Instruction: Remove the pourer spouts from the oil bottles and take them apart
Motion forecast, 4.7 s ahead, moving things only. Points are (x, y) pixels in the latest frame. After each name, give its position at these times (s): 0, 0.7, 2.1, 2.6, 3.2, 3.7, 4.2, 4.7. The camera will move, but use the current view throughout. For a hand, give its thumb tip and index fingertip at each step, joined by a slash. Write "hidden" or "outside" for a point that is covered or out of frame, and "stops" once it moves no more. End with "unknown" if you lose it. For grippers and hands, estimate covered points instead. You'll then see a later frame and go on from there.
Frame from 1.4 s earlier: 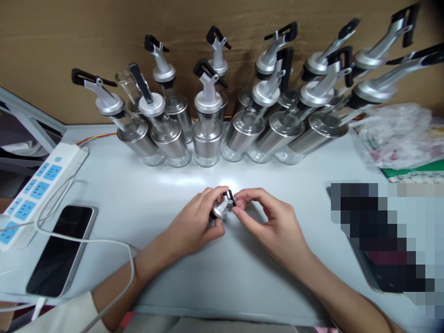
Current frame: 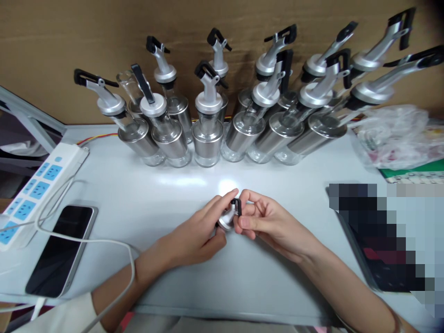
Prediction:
black spout lever: (239, 206) (238, 204) (236, 205) (238, 209) (240, 216) (238, 214) (240, 217) (243, 216)
left hand: (216, 227)/(240, 191) (216, 228)/(229, 185) (214, 226)/(234, 192) (216, 230)/(235, 197) (216, 233)/(239, 203) (216, 230)/(241, 202) (216, 234)/(244, 201) (221, 235)/(243, 199)
right hand: (234, 220)/(244, 213) (237, 216)/(243, 211) (238, 208)/(243, 211) (240, 214)/(230, 217) (240, 219)/(224, 218) (237, 217)/(223, 218) (240, 220)/(230, 223) (240, 198)/(233, 222)

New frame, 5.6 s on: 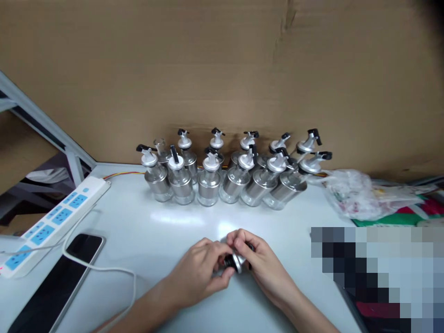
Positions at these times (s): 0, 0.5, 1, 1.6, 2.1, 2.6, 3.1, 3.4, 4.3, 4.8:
silver pourer spout: (237, 262) (237, 257) (265, 273) (270, 269) (253, 242) (245, 243) (272, 229) (265, 219) (247, 217) (246, 216)
black spout lever: (249, 246) (254, 249) (272, 255) (277, 268) (265, 242) (255, 233) hidden hidden (253, 204) (253, 205)
glass oil bottle with steel sleeve: (164, 161) (164, 161) (164, 161) (129, 148) (191, 235) (206, 240) (228, 272) (231, 286) (226, 279) (224, 279)
left hand: (227, 266)/(233, 257) (224, 265)/(225, 263) (125, 151)/(114, 146) (117, 129)/(113, 134) (190, 230)/(191, 211) (219, 254)/(206, 218) (234, 287)/(238, 272) (235, 307)/(241, 288) (237, 299)/(238, 266) (234, 295)/(236, 269)
right hand: (232, 237)/(236, 253) (242, 236)/(229, 245) (278, 235)/(261, 270) (275, 243)/(267, 272) (254, 246)/(251, 231) (248, 240)/(251, 222) (281, 228)/(276, 213) (271, 221)/(270, 205) (240, 264)/(255, 214) (237, 264)/(253, 218)

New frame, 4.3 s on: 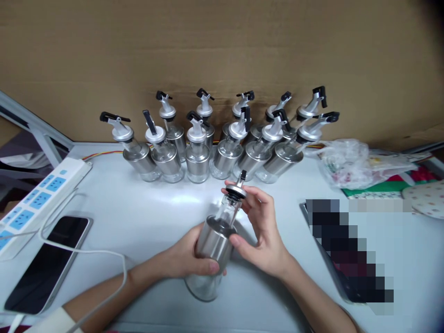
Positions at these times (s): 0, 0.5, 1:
black spout lever: (243, 177) (242, 178) (244, 186)
left hand: (221, 269)/(226, 237) (219, 266)/(224, 240) (222, 270)/(226, 249)
right hand: (226, 237)/(243, 187) (223, 237)/(241, 192) (231, 223)/(243, 206)

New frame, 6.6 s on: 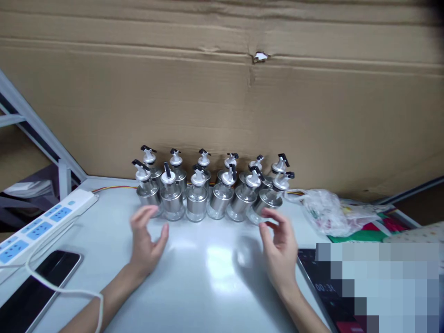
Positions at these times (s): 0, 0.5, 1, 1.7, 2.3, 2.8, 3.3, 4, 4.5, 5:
glass oil bottle with steel sleeve: (149, 197) (149, 197) (149, 197) (149, 197) (149, 197) (150, 205) (186, 252) (214, 296) (196, 275) (183, 258)
silver pourer spout: (142, 173) (142, 173) (142, 173) (142, 173) (142, 173) (142, 183) (203, 224) (225, 231) (230, 242) (255, 230)
black spout lever: (141, 165) (141, 165) (141, 165) (141, 165) (141, 165) (140, 173) (211, 211) (228, 221) (234, 229) (264, 223)
small black spout cap: (135, 163) (135, 163) (135, 163) (135, 163) (135, 163) (133, 173) (205, 209) (223, 216) (226, 223) (256, 216)
left hand: (167, 224)/(157, 202) (158, 207)/(144, 188) unknown
right hand: (260, 222)/(263, 206) (272, 209)/(276, 196) (265, 216)/(287, 208) (227, 245)/(231, 218) (223, 253)/(219, 232) (222, 253)/(220, 233) (223, 255)/(220, 234) (232, 238)/(220, 233) (243, 251)/(226, 250) (265, 236)/(252, 229)

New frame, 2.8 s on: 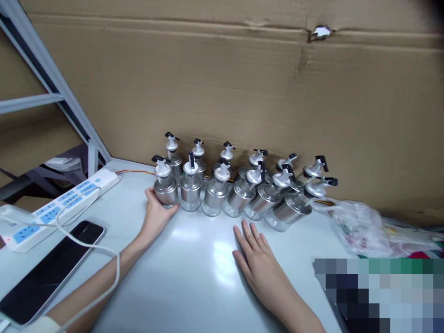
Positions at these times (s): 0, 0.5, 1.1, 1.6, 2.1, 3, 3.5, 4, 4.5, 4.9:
glass oil bottle with steel sleeve: (166, 192) (200, 243) (227, 293) (210, 268) (196, 249) (167, 188) stops
silver pourer spout: (162, 169) (224, 219) (249, 232) (258, 245) (284, 236) (259, 240) (226, 264) (219, 269) (217, 281) (217, 280)
black spout lever: (161, 159) (234, 207) (255, 223) (265, 235) (298, 230) (264, 236) (220, 257) (224, 262) (222, 273) (223, 273)
small black spout cap: (155, 159) (229, 204) (251, 216) (259, 224) (291, 221) (265, 227) (224, 245) hidden hidden hidden
left hand: (177, 202)/(159, 189) (203, 264)/(201, 223) outside/(237, 268) unknown
right hand: (234, 251)/(233, 230) (235, 252)/(233, 231) (252, 239)/(237, 231) (266, 255)/(244, 250) (292, 244)/(275, 233) (255, 241)/(250, 234) (213, 275)/(223, 264) (212, 275)/(224, 273) (208, 277)/(224, 285) (211, 275)/(229, 283)

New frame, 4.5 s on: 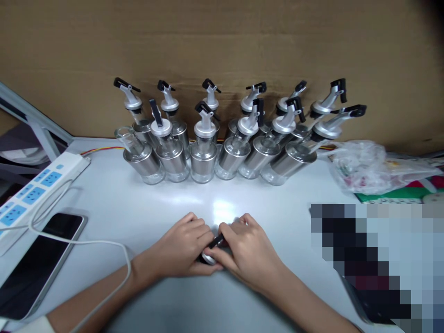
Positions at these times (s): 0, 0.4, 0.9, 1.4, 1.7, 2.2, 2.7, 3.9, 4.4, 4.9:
silver pourer spout: (209, 255) (209, 253) (208, 251) (211, 251) (207, 238) (205, 235) (203, 224) (208, 224) (204, 221) (203, 218)
black spout lever: (216, 241) (218, 240) (219, 239) (227, 242) (231, 228) (236, 211) (228, 194) stops
small black spout cap: hidden hidden hidden hidden (217, 222) (214, 219) (213, 210) hidden (219, 229) (229, 215)
left hand: (220, 260)/(203, 253) (221, 260)/(204, 251) (219, 256)/(202, 249) (220, 254)/(204, 246) (218, 244)/(201, 239) (215, 239)/(199, 238) (214, 233)/(206, 218) (204, 225)/(212, 225) (195, 219)/(204, 221) (199, 219)/(204, 219)
right hand: (204, 245)/(222, 247) (207, 241)/(227, 244) (208, 239)/(226, 243) (224, 228)/(228, 251) (230, 216)/(226, 219) (240, 212)/(233, 208) (229, 218)/(221, 202) (224, 228)/(236, 253) (220, 231)/(211, 233) (233, 219)/(224, 218)

